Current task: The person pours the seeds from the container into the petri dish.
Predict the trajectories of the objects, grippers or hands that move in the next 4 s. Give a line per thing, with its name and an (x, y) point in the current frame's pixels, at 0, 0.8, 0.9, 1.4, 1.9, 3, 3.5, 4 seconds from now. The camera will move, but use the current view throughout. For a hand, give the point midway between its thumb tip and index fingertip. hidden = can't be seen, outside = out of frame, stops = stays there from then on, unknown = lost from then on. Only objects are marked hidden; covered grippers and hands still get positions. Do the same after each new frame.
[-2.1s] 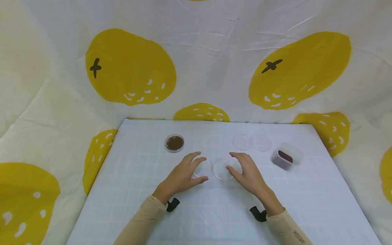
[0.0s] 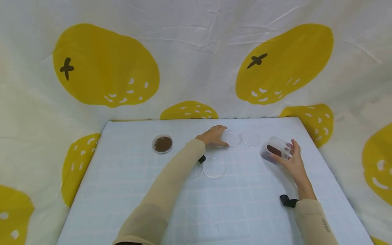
clear plastic seed container: (276, 150) (276, 149) (276, 149) (273, 145) (268, 142) (256, 135) (251, 134) (247, 133)
right hand: (285, 147) (282, 150) (282, 150) (279, 146) (272, 142) (260, 135) (254, 134) (251, 133)

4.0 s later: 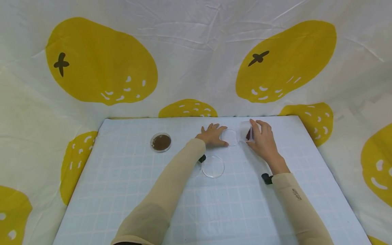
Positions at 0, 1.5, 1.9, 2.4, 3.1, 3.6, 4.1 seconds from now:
clear plastic seed container: (247, 132) (242, 130) (241, 130) (240, 129) (238, 129) stops
right hand: (251, 132) (245, 130) (245, 130) (243, 130) (241, 130) stops

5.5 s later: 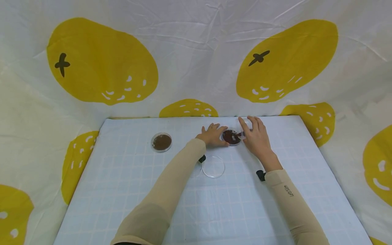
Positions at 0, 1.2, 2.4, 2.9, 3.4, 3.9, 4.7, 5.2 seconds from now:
clear plastic seed container: (239, 129) (246, 128) (255, 133) (259, 135) (267, 137) (280, 142) (285, 147) (285, 147)
right hand: (243, 128) (251, 128) (260, 133) (265, 135) (273, 138) (286, 143) (291, 146) (294, 146)

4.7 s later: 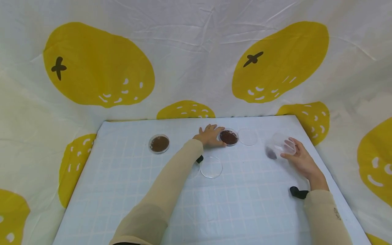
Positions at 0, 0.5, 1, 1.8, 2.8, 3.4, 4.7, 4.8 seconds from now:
right hand: (287, 145) (290, 145) (299, 141) (285, 128) (252, 130) (249, 135) stops

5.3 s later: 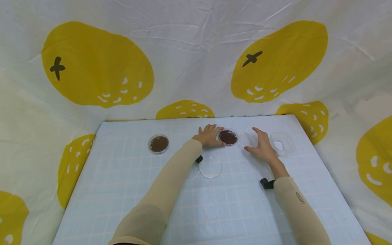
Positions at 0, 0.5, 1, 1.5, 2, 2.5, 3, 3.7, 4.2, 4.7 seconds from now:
clear petri dish lid: (248, 139) (246, 137) (242, 135) (237, 133) (234, 133) (230, 133) (228, 134) (226, 135) stops
right hand: (250, 138) (248, 136) (243, 134) (237, 131) (232, 130) (230, 132) (228, 132) stops

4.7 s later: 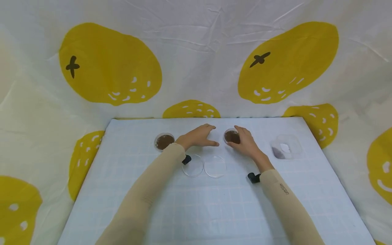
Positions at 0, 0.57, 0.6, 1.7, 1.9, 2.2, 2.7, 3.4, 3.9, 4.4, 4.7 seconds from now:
clear plastic seed container: (286, 146) (286, 146) (286, 146) (286, 146) (286, 146) (286, 146) (286, 146) (286, 147) (285, 147) (281, 145) (274, 144)
left hand: (217, 136) (203, 151) (202, 152) (187, 167) stops
right hand: (232, 135) (236, 139) (237, 140) (241, 152) (247, 151) (262, 148) (289, 144) (294, 150) (293, 149) (288, 146) (281, 145)

